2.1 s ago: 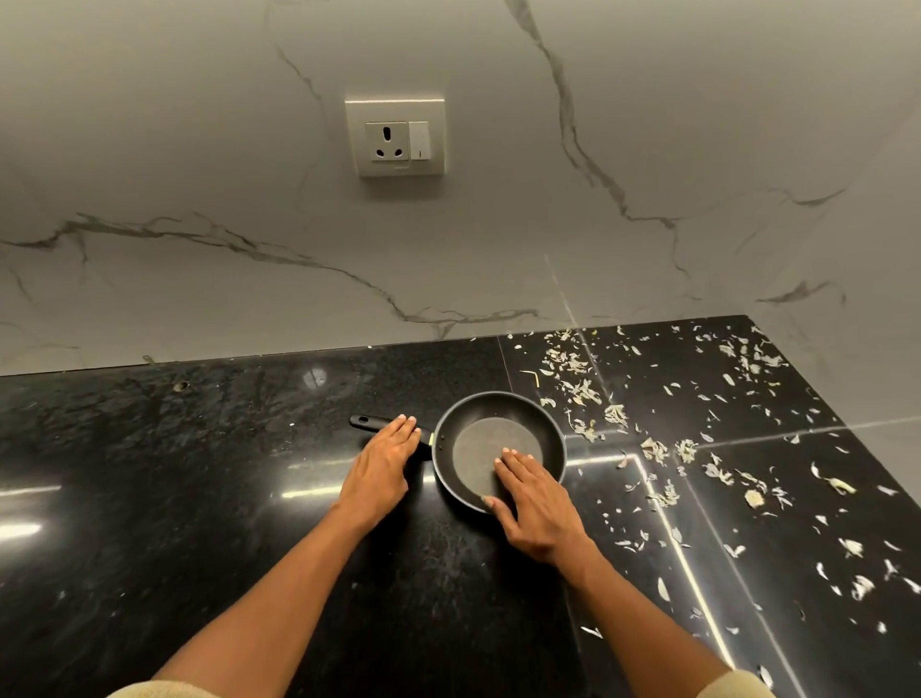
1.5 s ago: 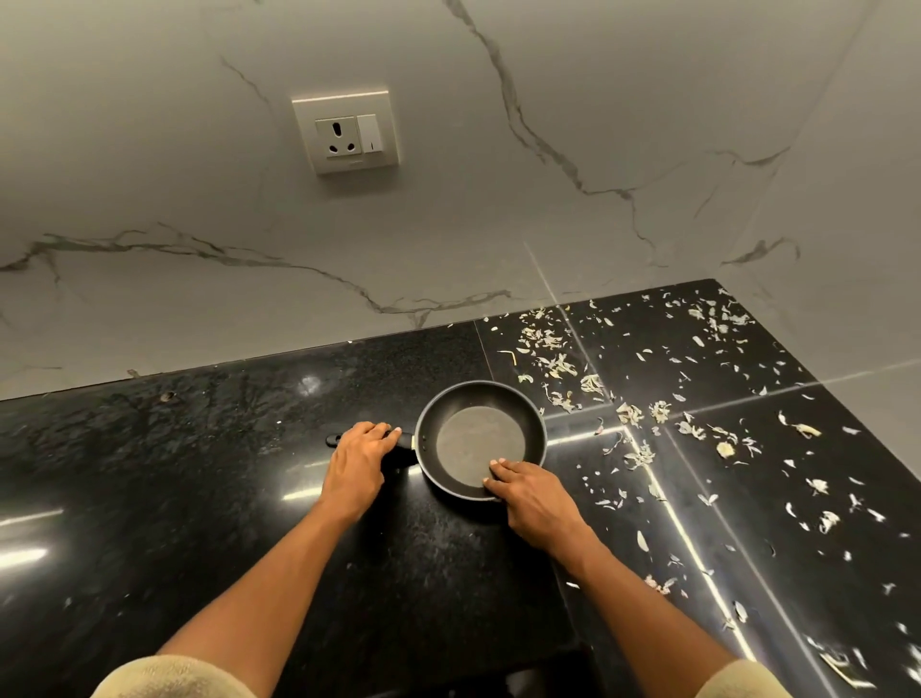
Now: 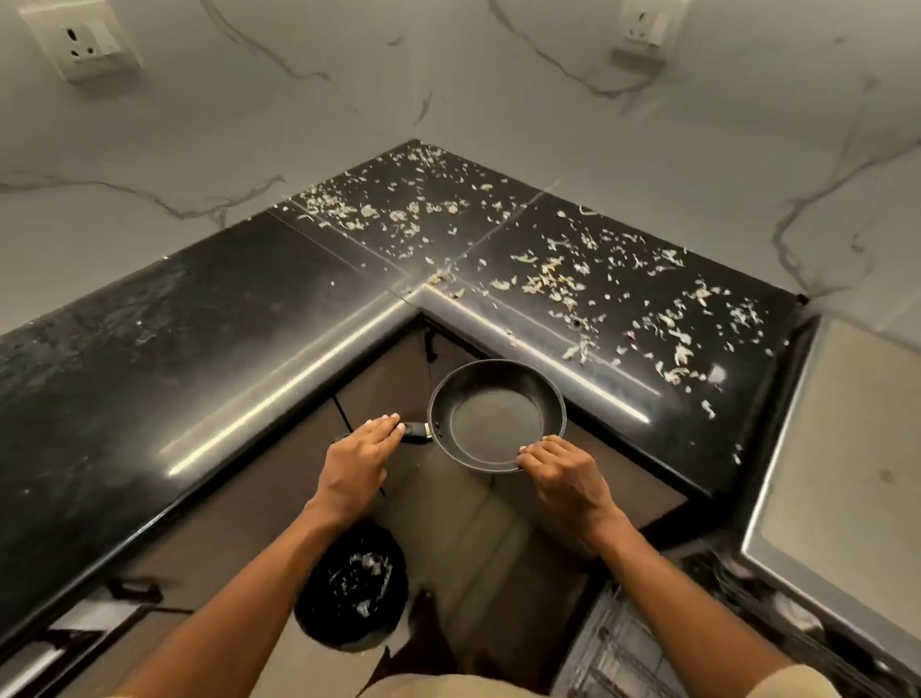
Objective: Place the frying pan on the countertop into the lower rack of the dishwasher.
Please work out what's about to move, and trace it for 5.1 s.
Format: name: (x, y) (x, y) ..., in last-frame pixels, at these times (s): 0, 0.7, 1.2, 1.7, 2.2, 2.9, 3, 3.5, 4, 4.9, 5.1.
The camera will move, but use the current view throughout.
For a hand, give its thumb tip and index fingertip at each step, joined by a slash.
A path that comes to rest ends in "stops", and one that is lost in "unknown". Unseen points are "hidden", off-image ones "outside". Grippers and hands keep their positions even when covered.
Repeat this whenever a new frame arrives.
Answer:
teal frying pan with black handle: (497, 414) (569, 641) outside outside outside outside outside outside outside outside outside
left hand: (363, 484)/(399, 440) (407, 670)/(447, 634) outside outside outside outside outside outside outside outside outside
right hand: (531, 460)/(522, 465) outside outside outside outside outside outside outside outside outside outside

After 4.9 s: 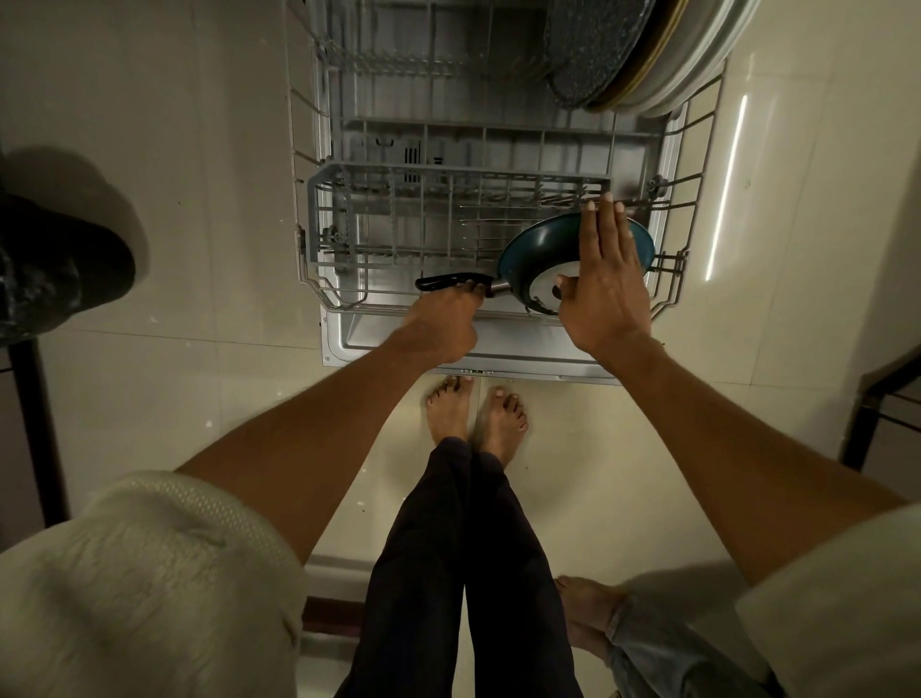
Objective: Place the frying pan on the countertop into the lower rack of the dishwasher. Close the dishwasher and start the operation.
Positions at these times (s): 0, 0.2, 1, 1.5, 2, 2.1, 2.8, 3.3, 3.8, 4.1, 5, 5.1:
teal frying pan with black handle: (567, 265) (576, 262) (574, 255) (599, 101) outside outside outside outside stops
lower wire dishwasher rack: (497, 141) (497, 141) (497, 115) outside outside outside outside stops
stainless steel dishwasher door: (486, 209) (486, 209) (486, 209) (486, 209) (486, 209) (486, 209) (486, 209) (486, 209) (486, 209) (486, 209) (494, 152) (493, 152)
left hand: (458, 325)/(477, 283) (450, 337)/(468, 288) (431, 301)/(431, 281) (431, 156)/(424, 130) outside outside outside outside (420, 180)/(450, 177) (401, 319)/(426, 314) (377, 376)/(412, 367) (376, 380)/(412, 370)
right hand: (566, 277)/(599, 210) (547, 322)/(563, 270) (545, 292)/(534, 292) (572, 126)/(563, 132) outside outside outside outside (558, 172)/(533, 189) (549, 318)/(520, 325) (552, 383)/(512, 375) (550, 387)/(512, 377)

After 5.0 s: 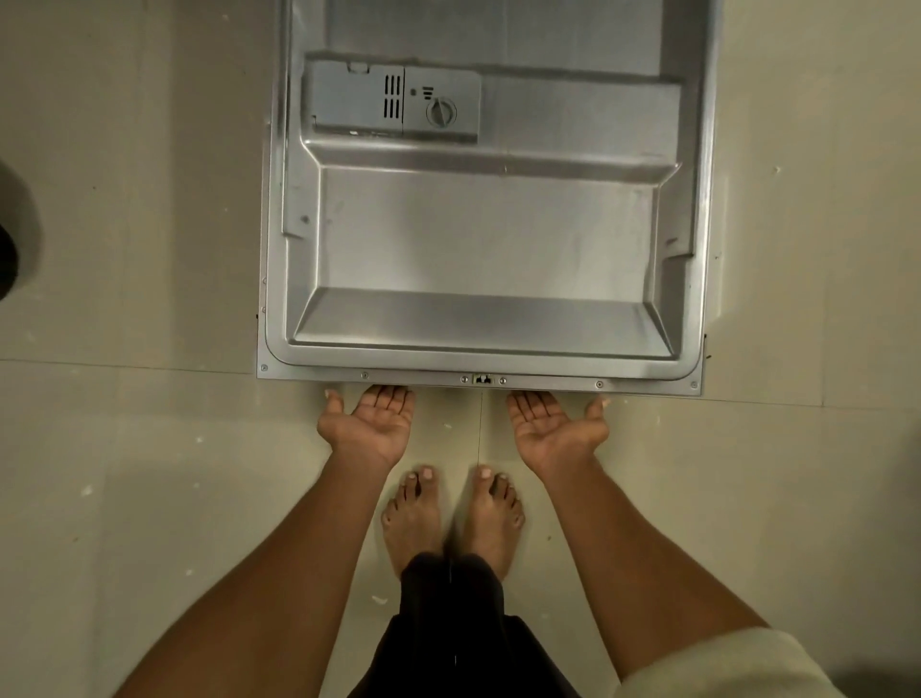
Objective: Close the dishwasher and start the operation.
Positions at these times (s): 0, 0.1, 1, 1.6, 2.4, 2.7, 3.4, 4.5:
stainless steel dishwasher door: (489, 127) (489, 124) outside hidden hidden hidden hidden hidden
left hand: (339, 389)/(390, 381) (336, 393)/(389, 384) (29, 256)/(221, 158) unknown
right hand: (589, 391)/(528, 388) (587, 396)/(529, 390) (862, 210)/(809, 209) unknown

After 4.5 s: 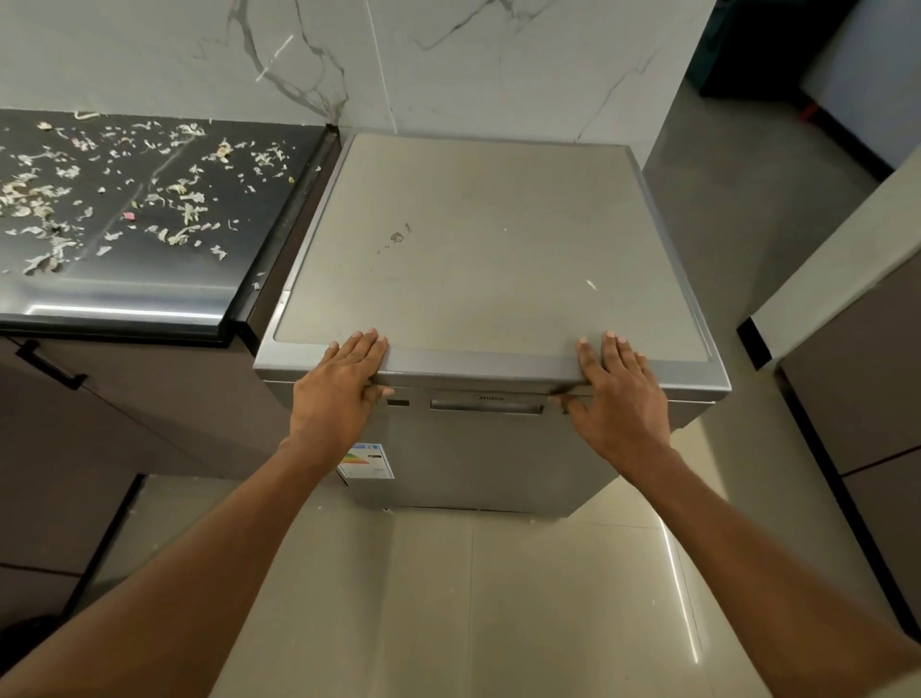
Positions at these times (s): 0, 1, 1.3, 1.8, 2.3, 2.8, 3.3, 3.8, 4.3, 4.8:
left hand: (384, 384)/(380, 337) (212, 132)/(210, 90) (176, 9)/outside outside outside outside outside outside outside (242, 196)/(237, 135)
right hand: (560, 396)/(588, 344) (288, 148)/(327, 119) (252, 24)/outside outside outside outside outside outside outside (276, 183)/(315, 127)

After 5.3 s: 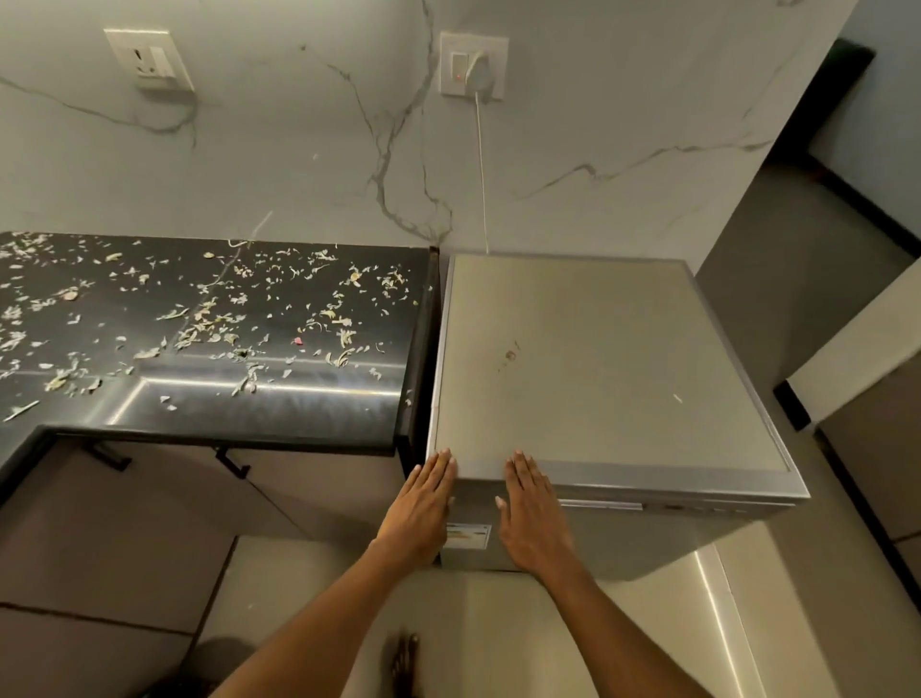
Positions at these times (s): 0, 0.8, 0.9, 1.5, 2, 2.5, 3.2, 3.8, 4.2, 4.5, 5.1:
left hand: (447, 493)/(450, 451) (407, 522)/(441, 468) (402, 523)/(438, 470) (406, 523)/(438, 473) (406, 521)/(438, 474) (404, 524)/(437, 475) (414, 523)/(437, 477) stops
right hand: (500, 491)/(514, 452) (506, 522)/(515, 470) (498, 538)/(507, 486) (449, 578)/(457, 518) (449, 567)/(456, 515) (455, 564)/(458, 516) (463, 585)/(471, 522) (464, 587)/(476, 523) (465, 583)/(479, 519) (468, 576)/(479, 518) (463, 574)/(480, 515)

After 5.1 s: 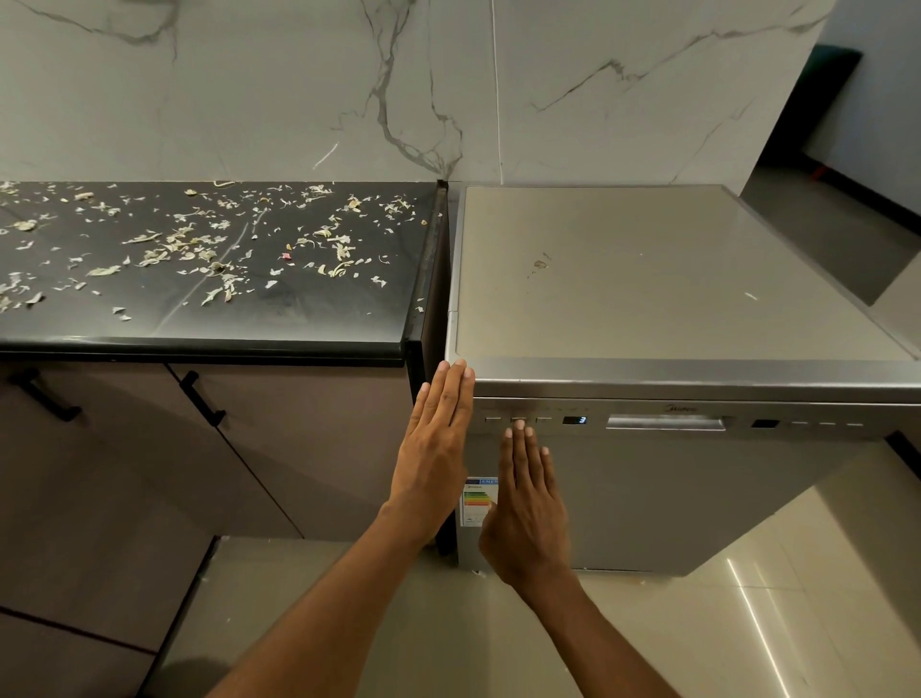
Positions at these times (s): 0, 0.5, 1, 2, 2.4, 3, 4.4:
left hand: (434, 446)/(463, 370) (434, 446)/(462, 373) (458, 452)/(462, 370) (734, 443)/(757, 359) (733, 451)/(756, 363) (730, 450)/(755, 363) (711, 441)/(735, 358)
right hand: (498, 513)/(516, 436) (501, 509)/(514, 437) (509, 515)/(532, 433) (859, 520)/(861, 441) (859, 512)/(869, 437) (847, 518)/(853, 440) (808, 518)/(800, 428)

